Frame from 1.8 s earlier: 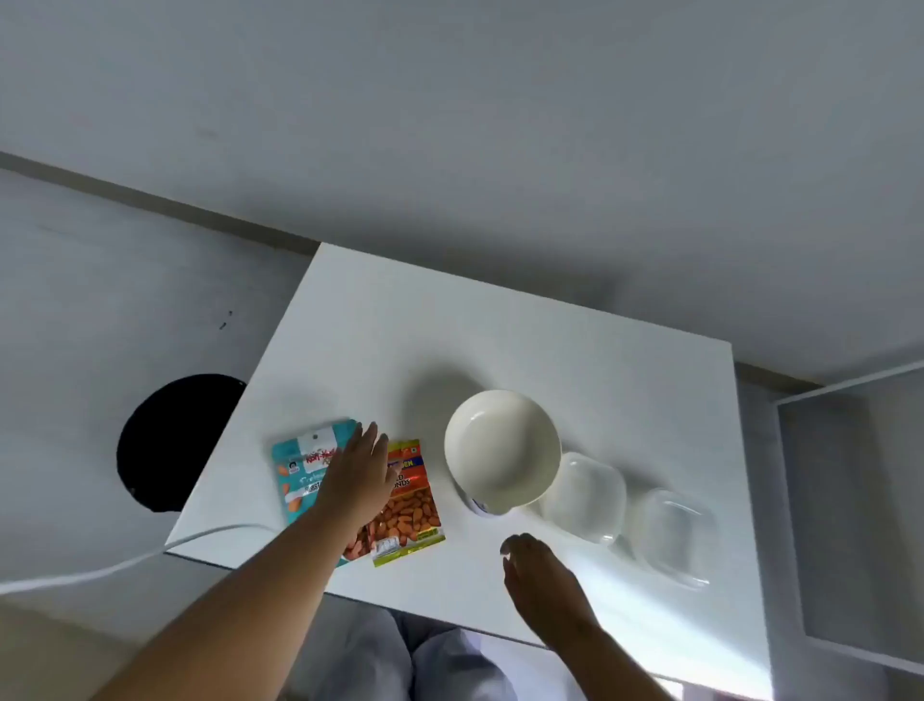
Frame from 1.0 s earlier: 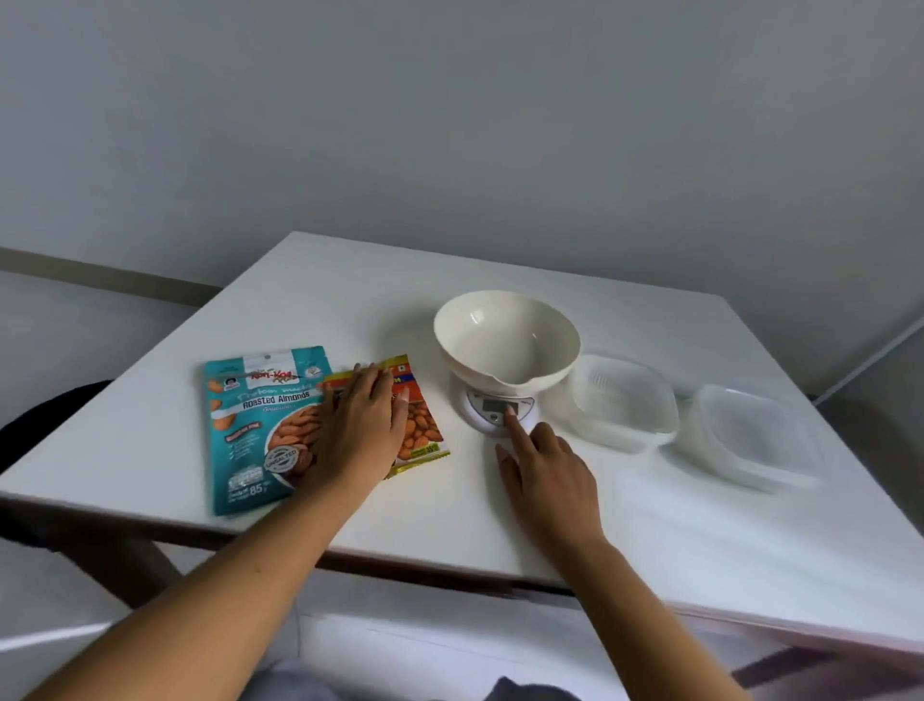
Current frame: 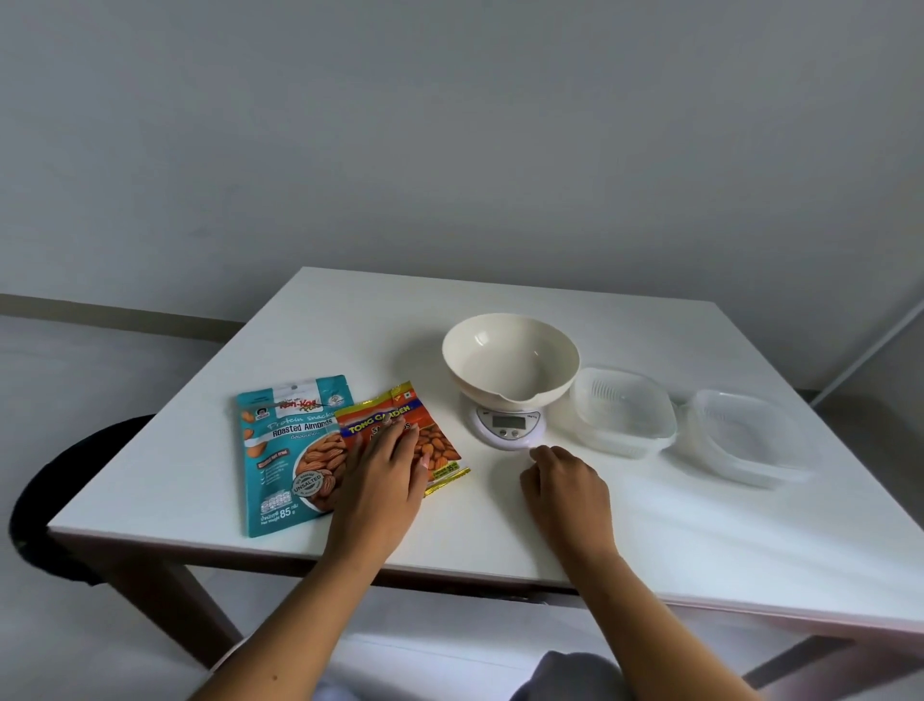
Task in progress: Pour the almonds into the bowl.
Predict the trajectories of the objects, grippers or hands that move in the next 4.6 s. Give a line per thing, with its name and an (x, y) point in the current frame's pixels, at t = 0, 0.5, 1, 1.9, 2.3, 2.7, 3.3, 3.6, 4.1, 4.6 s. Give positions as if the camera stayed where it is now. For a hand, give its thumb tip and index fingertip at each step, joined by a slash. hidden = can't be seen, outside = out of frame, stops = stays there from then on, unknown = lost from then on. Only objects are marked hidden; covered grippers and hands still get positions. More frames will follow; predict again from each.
orange salted almond packet: (401, 441) (402, 443) (397, 442) (390, 465) (417, 496) (396, 475) (431, 370) (448, 326) (483, 324) (466, 329)
left hand: (422, 456)/(408, 440) (421, 457)/(409, 434) (416, 456)/(409, 432) (364, 417)/(375, 429) (392, 420)/(399, 446) (370, 384)/(381, 408) (438, 424)/(411, 334) (446, 355)/(441, 307) (488, 331)/(467, 298) (456, 350)/(457, 300)
right hand: (542, 478)/(540, 479) (544, 489)/(545, 491) (464, 453)/(459, 447) (442, 388)/(447, 379) (461, 360)/(455, 364) (463, 414)/(456, 424) (524, 367)/(496, 377) (486, 381)/(473, 387) (470, 369)/(460, 370) (471, 377)/(461, 380)

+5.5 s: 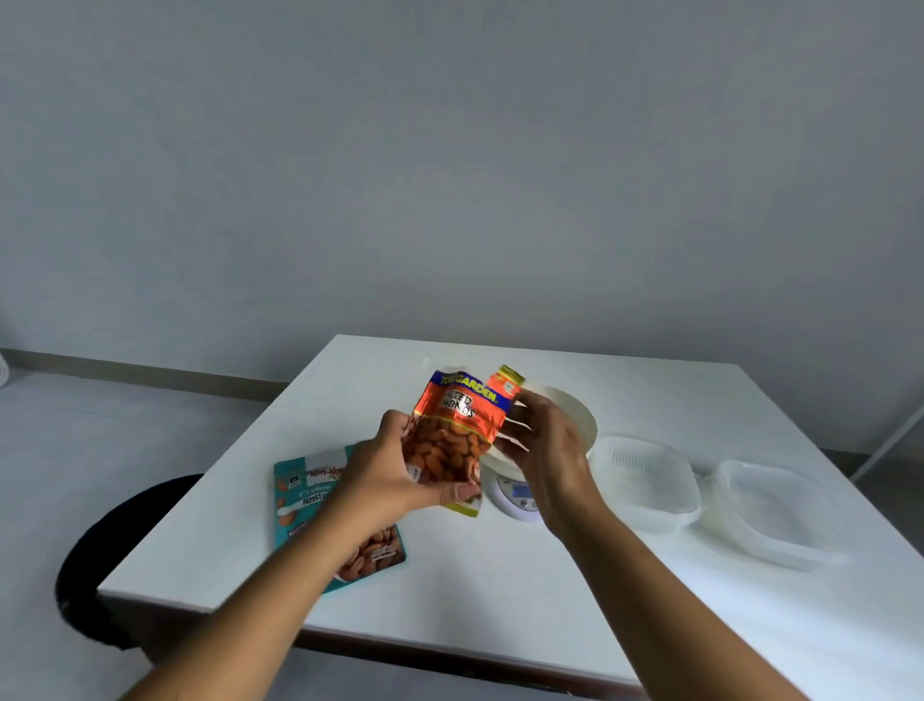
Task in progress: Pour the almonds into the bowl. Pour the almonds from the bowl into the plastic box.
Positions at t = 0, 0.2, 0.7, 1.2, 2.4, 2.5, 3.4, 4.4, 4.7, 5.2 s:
orange salted almond packet: (453, 434) (459, 452) (469, 494) (471, 539) (424, 513) stops
clear plastic box with hinged lid: (647, 483) (647, 483) (647, 483) (647, 483) (647, 483) (647, 483) (578, 556) (542, 588) (536, 586) (535, 579)
left hand: (474, 488)/(422, 434) (474, 508)/(438, 464) (472, 528)/(459, 513) (444, 451)/(424, 467) (425, 542)/(417, 515) (424, 541)/(417, 510) (528, 544)/(510, 484) (591, 661)/(580, 525) (586, 602)/(559, 485) (382, 512)/(405, 483)
right hand: (529, 396)/(501, 395) (506, 396)/(503, 394) (500, 415)/(510, 411) (470, 451)/(494, 429) (502, 526)/(503, 501) (547, 521)/(557, 488) (609, 583)/(605, 552) (601, 558)/(609, 597) (604, 558)/(605, 591) (605, 458)/(597, 489)

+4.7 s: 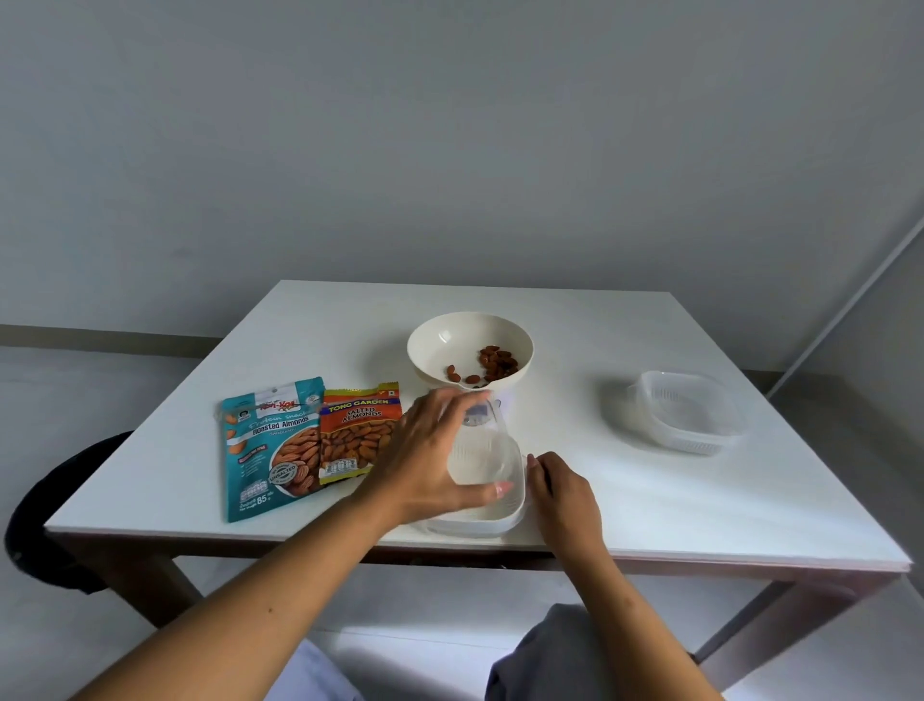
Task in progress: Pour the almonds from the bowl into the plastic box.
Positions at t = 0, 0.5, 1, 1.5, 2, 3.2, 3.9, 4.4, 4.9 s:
cream bowl with spout: (471, 353) (471, 353) (477, 336) (487, 375) (490, 378) (471, 354) stops
clear plastic box with hinged lid: (474, 484) (467, 472) (464, 468) (468, 478) (470, 481) (466, 473) (485, 476) (556, 448) (578, 396)
left hand: (511, 486)/(491, 393) (320, 421)/(348, 403) (328, 423)/(353, 401) (328, 423)/(351, 404) (330, 423)/(348, 405) (378, 414)/(384, 377) (521, 522)/(516, 420) (539, 483)/(514, 418) (559, 422)/(531, 372)
right hand: (535, 456)/(537, 485) (537, 372)/(532, 402) (527, 383)/(521, 382) (538, 414)/(545, 387) (538, 401)/(550, 380) (537, 397)/(530, 423) (536, 463)/(536, 500) (616, 451)/(619, 435) (597, 420)/(618, 387)

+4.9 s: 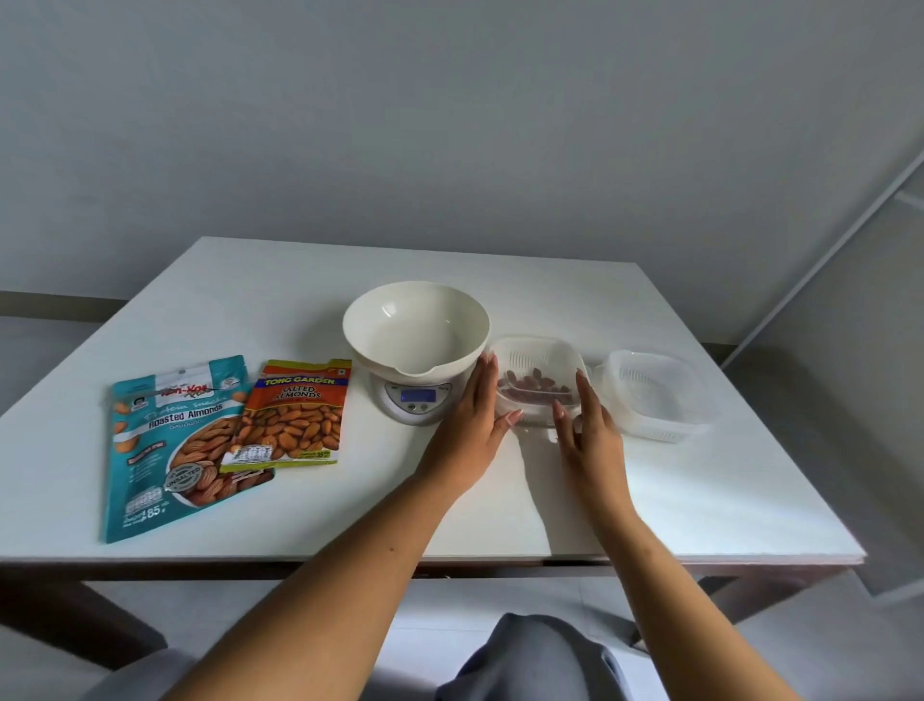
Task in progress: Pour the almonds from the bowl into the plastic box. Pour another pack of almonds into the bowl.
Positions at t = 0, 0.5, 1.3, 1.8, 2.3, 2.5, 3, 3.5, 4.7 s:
orange salted almond packet: (292, 415) (292, 415) (280, 414) (277, 416) hidden hidden hidden (269, 409) (269, 409)
teal roasted almond pouch: (180, 445) (180, 445) (193, 439) (119, 428) (162, 499) (181, 493) (246, 470) (290, 330) (370, 271)
left hand: (515, 408)/(486, 352) (499, 432)/(482, 373) (170, 429)/(133, 464) (42, 425)/(33, 441) (92, 429)/(86, 463) (102, 430)/(103, 464) (304, 508)/(206, 388) (303, 365)/(296, 288) (360, 308)/(381, 236)
right hand: (556, 407)/(580, 369) (577, 413)/(589, 380) (277, 486)/(299, 433) (283, 464)/(294, 428) (234, 327)/(255, 358) (249, 337)/(272, 364) (323, 323)/(335, 344) (411, 358)/(419, 334) (394, 367)/(416, 353)

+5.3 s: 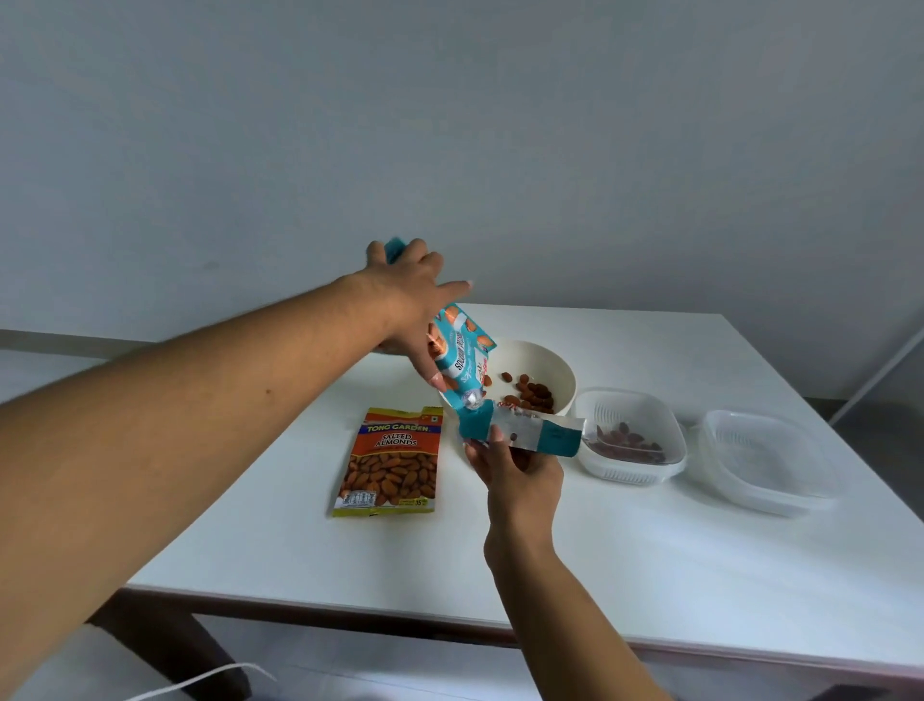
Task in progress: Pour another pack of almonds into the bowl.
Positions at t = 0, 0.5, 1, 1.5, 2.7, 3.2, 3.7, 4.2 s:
teal roasted almond pouch: (445, 340) (429, 410) (377, 488) (350, 509) (351, 528) (341, 492) (328, 490) (330, 485)
left hand: (445, 381)/(467, 277) (453, 439)/(405, 331) (369, 448)/(373, 436) (335, 437)/(348, 447) (259, 422)/(272, 455) (284, 455)/(268, 448) (335, 499)/(331, 453) (410, 500)/(424, 467)
right hand: (497, 424)/(517, 411) (540, 376)/(532, 376) (440, 383)/(436, 367) (410, 401)/(399, 379) (360, 438)/(383, 448) (388, 499)/(381, 478) (366, 492)/(372, 452) (528, 477)/(517, 454)

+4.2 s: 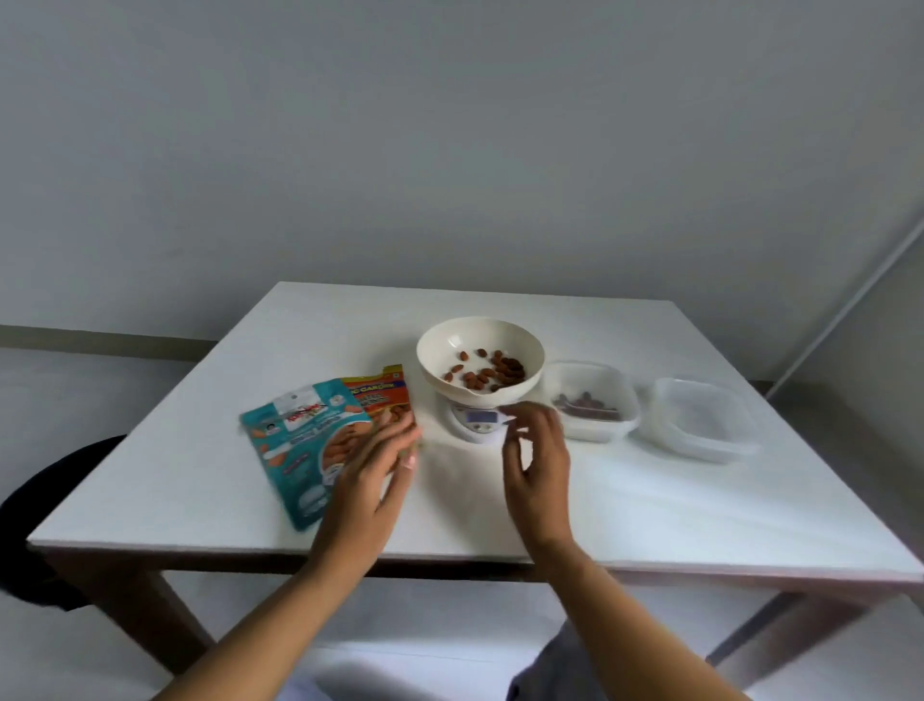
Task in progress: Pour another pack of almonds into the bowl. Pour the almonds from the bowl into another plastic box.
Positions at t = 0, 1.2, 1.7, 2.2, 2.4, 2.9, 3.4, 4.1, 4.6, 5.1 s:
cream bowl with spout: (481, 361) (481, 361) (481, 361) (481, 361) (481, 361) (481, 361) (481, 361) (481, 361) (487, 357) (498, 373)
clear plastic box with hinged lid: (702, 419) (545, 482) (511, 482) (511, 486) (514, 489) (513, 493) (515, 492) (504, 483) stops
left hand: (410, 453)/(419, 427) (520, 491)/(500, 437) (534, 549)/(511, 423) (553, 550)/(533, 432) (555, 552)/(535, 433) (554, 550)/(529, 430) (560, 544)/(532, 430) (370, 434)/(350, 395) (361, 430)/(341, 398) (343, 423)/(335, 401)
right hand: (515, 431)/(504, 412) (543, 520)/(534, 489) (569, 472)/(563, 497) (563, 476)/(566, 510) (562, 478)/(565, 510) (560, 478)/(565, 512) (564, 475)/(564, 509) (567, 394)/(563, 430) (529, 387)/(525, 396) (558, 416)/(549, 393)

